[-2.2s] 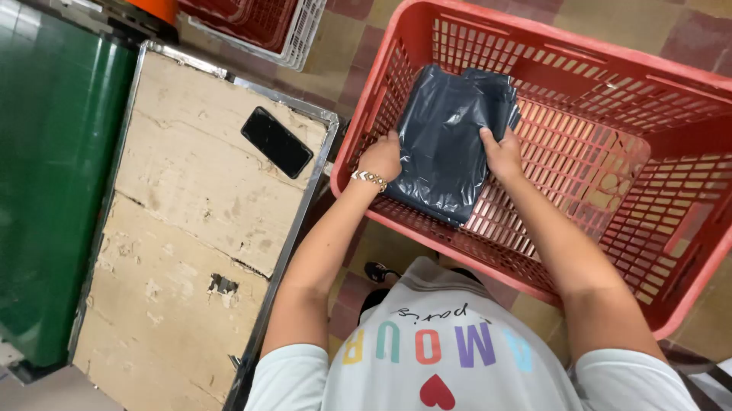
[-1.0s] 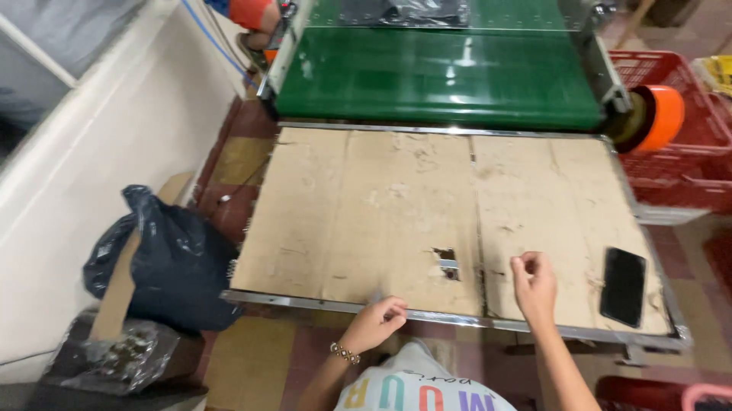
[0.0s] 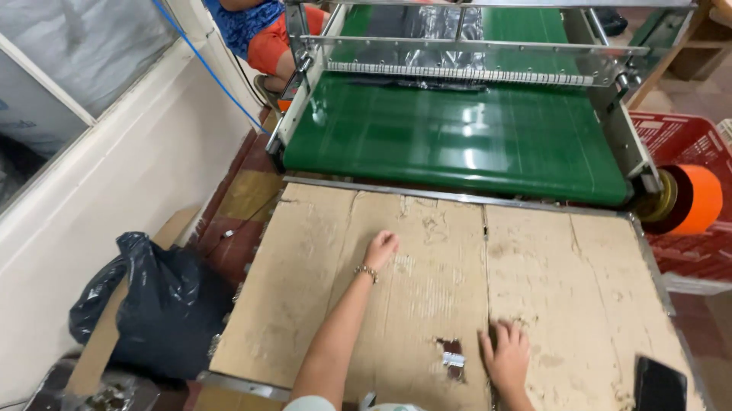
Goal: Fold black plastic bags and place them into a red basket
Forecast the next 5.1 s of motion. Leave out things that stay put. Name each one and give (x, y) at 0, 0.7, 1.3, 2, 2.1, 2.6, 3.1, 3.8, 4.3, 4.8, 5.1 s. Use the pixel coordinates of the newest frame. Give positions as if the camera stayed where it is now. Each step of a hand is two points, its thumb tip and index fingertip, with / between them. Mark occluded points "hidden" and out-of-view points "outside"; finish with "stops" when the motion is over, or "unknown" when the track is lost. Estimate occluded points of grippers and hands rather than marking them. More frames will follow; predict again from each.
black plastic bag: (421, 48) (418, 116) (413, 178) (400, 241) (416, 232) (401, 234) (385, 252) (390, 242) (402, 233) stops
left hand: (396, 236)/(396, 243) (353, 179)/(368, 188) (326, 258)/(329, 255) (316, 165)/(308, 177) (333, 173)/(319, 153) (293, 306)/(287, 311) (278, 318)/(275, 320) (375, 323)/(378, 292) (380, 255)/(381, 229) (395, 242)/(397, 218) (368, 229)/(366, 206)
right hand: (480, 333)/(493, 320) (484, 331)/(494, 319) (496, 266)/(515, 235) (541, 284)/(534, 279) (535, 240)/(523, 238) (509, 326)/(511, 323) (525, 362)/(530, 360) (406, 331)/(415, 303) (409, 254)/(415, 230) (482, 191)/(492, 188) (483, 215)/(490, 214)

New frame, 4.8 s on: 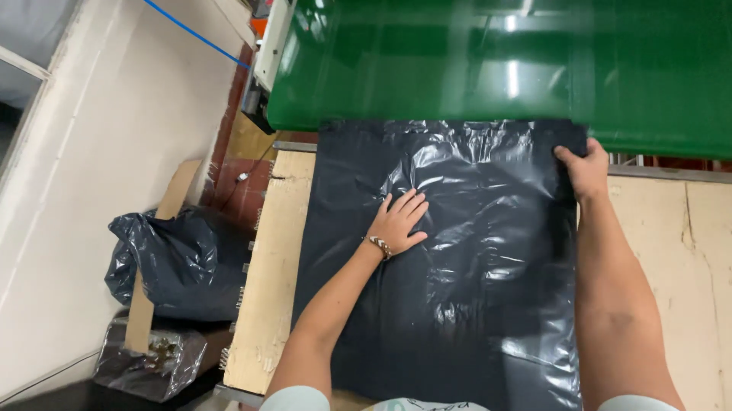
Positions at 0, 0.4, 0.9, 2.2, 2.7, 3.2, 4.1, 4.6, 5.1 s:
black plastic bag: (440, 257) (439, 285) (435, 299) (440, 329) (439, 324) (442, 331) (443, 343) (485, 338) (489, 346)
left hand: (426, 236)/(428, 204) (390, 215)/(387, 183) (307, 221)/(301, 199) (296, 307)/(299, 315) (326, 352)/(334, 345) (387, 315)/(373, 286) (373, 394)/(363, 386) (411, 302)/(403, 310) (439, 296)/(425, 285)
right hand: (550, 154)/(565, 147) (552, 206)/(563, 205) (593, 247)/(570, 237) (589, 354)/(593, 356) (523, 393)/(526, 367) (475, 339)/(504, 309) (374, 402)/(382, 371) (477, 399)/(482, 393) (483, 403)/(490, 400)

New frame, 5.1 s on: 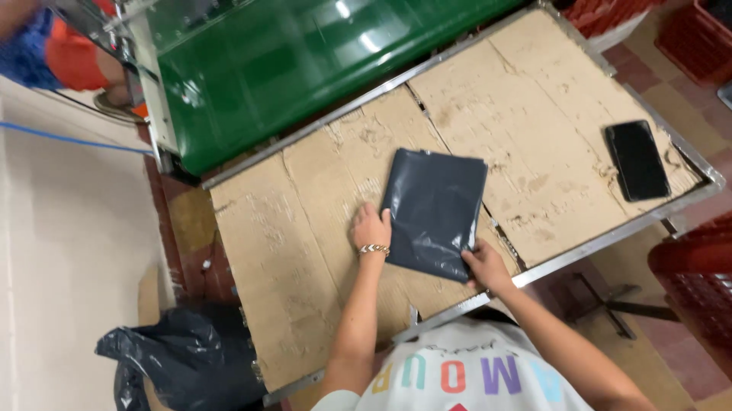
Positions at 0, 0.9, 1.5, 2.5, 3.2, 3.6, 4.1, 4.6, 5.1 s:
black plastic bag: (435, 212) outside outside outside outside hidden hidden hidden hidden
left hand: (387, 210)/(374, 210) outside outside outside (555, 292)/(536, 265) (387, 299)/(373, 285) (336, 251)/(335, 254) stops
right hand: (457, 254)/(464, 253) outside outside outside (621, 232)/(623, 211) (468, 187)/(482, 162) (470, 188)/(477, 164) stops

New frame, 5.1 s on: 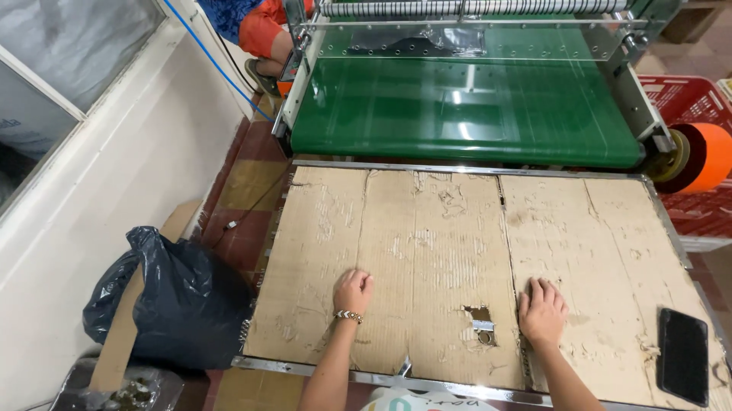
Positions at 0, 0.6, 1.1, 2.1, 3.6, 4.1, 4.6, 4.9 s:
black plastic bag: (416, 37) (416, 37) (416, 37) hidden (412, 127) (402, 186) (400, 232) (418, 212)
left hand: (369, 277)/(365, 283) (368, 277)/(364, 284) (368, 278)/(363, 281) (368, 275)/(364, 279) (374, 173)/(388, 172) (363, 251)/(360, 240) (363, 162)/(351, 166) (338, 214)/(314, 202)
right hand: (523, 292)/(533, 277) (522, 293)/(531, 278) (518, 294)/(528, 278) (520, 294)/(529, 278) (526, 295)/(531, 279) (502, 262)/(536, 232) (555, 309)/(548, 296) (520, 246)/(525, 251)

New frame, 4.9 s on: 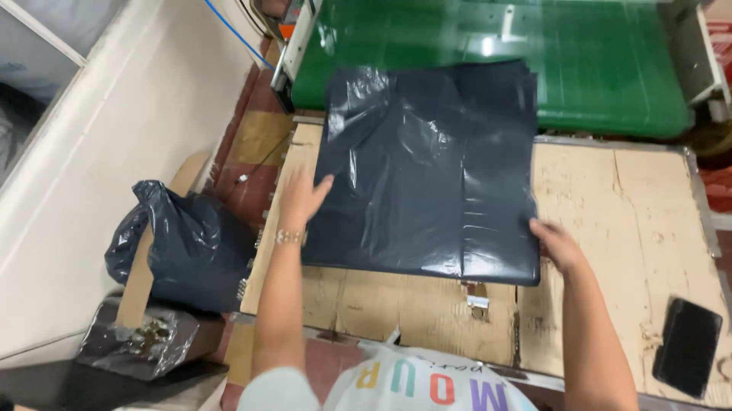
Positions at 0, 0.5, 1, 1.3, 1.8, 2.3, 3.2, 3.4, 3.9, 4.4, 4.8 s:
black plastic bag: (426, 174) (416, 175) (403, 214) (407, 209) (421, 195) (434, 185) (433, 190) (433, 202) (429, 211) (427, 224) (428, 200)
left hand: (334, 177)/(310, 161) (323, 247)/(309, 249) (312, 293)/(308, 281) (362, 280)/(345, 251) (383, 204)/(378, 178) (368, 174)/(358, 151) (391, 189)/(390, 163) (356, 194)/(347, 184) (332, 176)/(329, 159) (329, 174)/(326, 165) (312, 199)/(310, 201)
right hand: (529, 218)/(535, 222) (527, 252)/(542, 235) (523, 312)/(536, 292) (462, 296)/(470, 266) (424, 243)/(431, 214) (452, 192)/(462, 164) (510, 158)/(516, 154) (510, 201)/(513, 189) (498, 188)/(488, 170) (498, 180)/(502, 174) (546, 223)/(548, 221)

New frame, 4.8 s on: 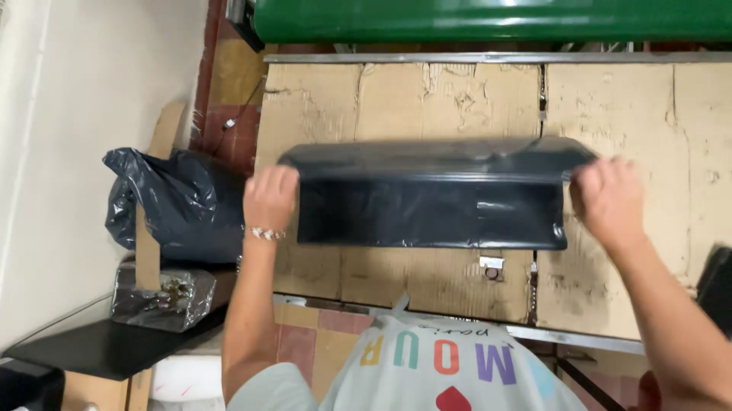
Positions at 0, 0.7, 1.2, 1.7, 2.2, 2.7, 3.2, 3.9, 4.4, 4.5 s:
black plastic bag: (432, 194) (430, 206) (434, 204) (437, 200) (449, 247) (483, 223) (489, 228) (608, 218) (623, 230) (623, 230)
left hand: (295, 174)/(293, 176) (414, 237)/(407, 206) (432, 202)/(428, 167) (357, 246)/(363, 238) (418, 205)/(421, 234) (426, 209)/(414, 212) (460, 191)/(451, 174) (519, 215)/(526, 200) (374, 211)/(373, 205) (366, 212)/(364, 206)
right hand: (576, 177)/(580, 174) (420, 249)/(424, 212) (428, 192)/(445, 157) (405, 260)/(410, 220) (451, 292)/(444, 280) (478, 284)/(479, 281) (485, 288)/(495, 285) (671, 226)/(672, 224) (545, 215)/(559, 199) (501, 227)/(511, 211)

